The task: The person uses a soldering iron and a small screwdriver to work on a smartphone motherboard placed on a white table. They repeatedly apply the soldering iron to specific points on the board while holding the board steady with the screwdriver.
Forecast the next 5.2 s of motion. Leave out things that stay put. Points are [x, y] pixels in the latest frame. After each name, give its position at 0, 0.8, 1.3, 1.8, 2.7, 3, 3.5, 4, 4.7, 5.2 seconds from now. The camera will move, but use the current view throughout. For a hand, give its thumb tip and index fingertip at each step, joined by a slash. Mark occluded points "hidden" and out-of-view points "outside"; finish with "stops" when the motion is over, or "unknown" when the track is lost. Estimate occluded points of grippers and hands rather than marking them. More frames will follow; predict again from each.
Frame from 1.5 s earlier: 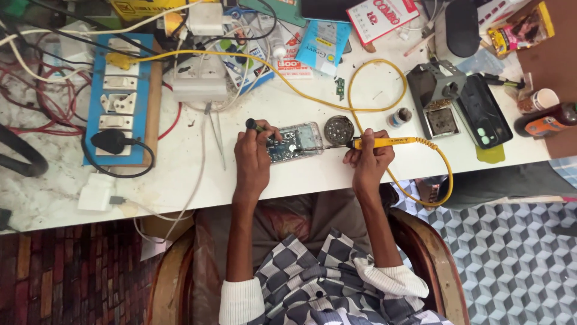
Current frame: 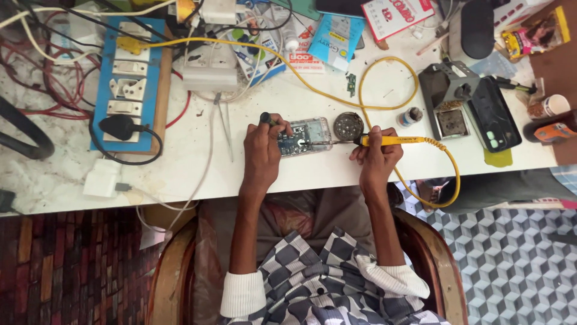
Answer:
right hand: [379, 127]/[374, 142] [395, 130]/[385, 143] [388, 129]/[380, 141] [384, 130]/[378, 142] [385, 130]/[379, 141] [386, 129]/[379, 143] [387, 131]/[379, 145] [384, 132]/[377, 145] stops

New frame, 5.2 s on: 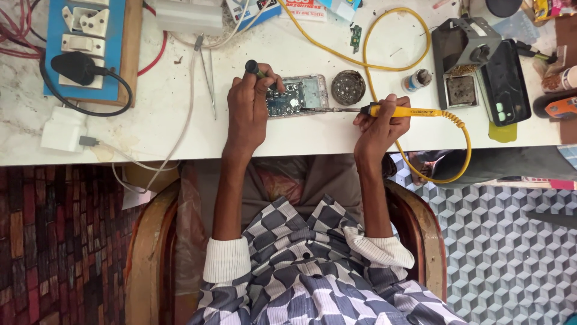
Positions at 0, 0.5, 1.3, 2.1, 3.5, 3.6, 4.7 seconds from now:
left hand: [269, 71]/[276, 76] [268, 75]/[277, 79] [269, 74]/[276, 78] [270, 70]/[277, 77] [276, 67]/[281, 79] [277, 68]/[282, 80] [280, 70]/[284, 78]

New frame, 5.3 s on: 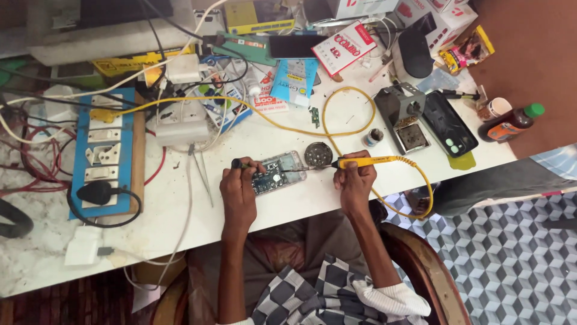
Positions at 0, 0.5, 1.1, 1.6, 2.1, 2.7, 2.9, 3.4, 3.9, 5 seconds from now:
yellow soldering iron: [360, 162] [352, 160] [351, 159] [350, 159] [351, 158] [359, 153] [354, 157] [354, 159] [346, 161] [347, 159]
left hand: [249, 164]/[256, 165] [249, 160]/[258, 164] [246, 160]/[256, 164] [247, 159]/[254, 161] [244, 160]/[251, 162] [240, 157]/[248, 160] [241, 158]/[249, 161] [242, 159]/[249, 162] stops
right hand: [354, 156]/[348, 159] [346, 150]/[339, 160] [345, 148]/[337, 159] [342, 149]/[337, 161] [341, 148]/[338, 156] [358, 147]/[341, 152] [349, 148]/[340, 157] [348, 149]/[339, 161] [337, 151]/[331, 164] [339, 149]/[332, 163]

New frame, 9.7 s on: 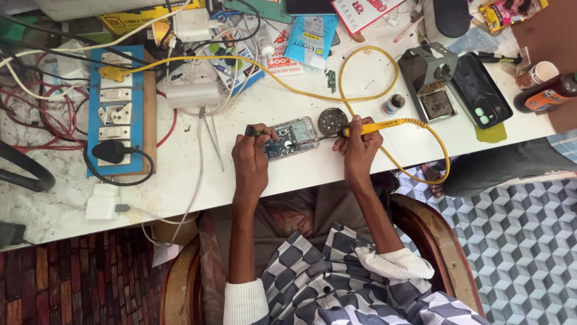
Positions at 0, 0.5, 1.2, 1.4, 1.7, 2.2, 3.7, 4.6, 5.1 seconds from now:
yellow soldering iron: [366, 128] [367, 129] [369, 130] [368, 129] [371, 131] [380, 136] [381, 146] stops
right hand: [358, 116]/[351, 132] [359, 117]/[352, 135] [361, 117]/[353, 135] [361, 118]/[355, 136] [365, 118]/[358, 135] [384, 127]/[388, 144] [376, 134]/[368, 144] stops

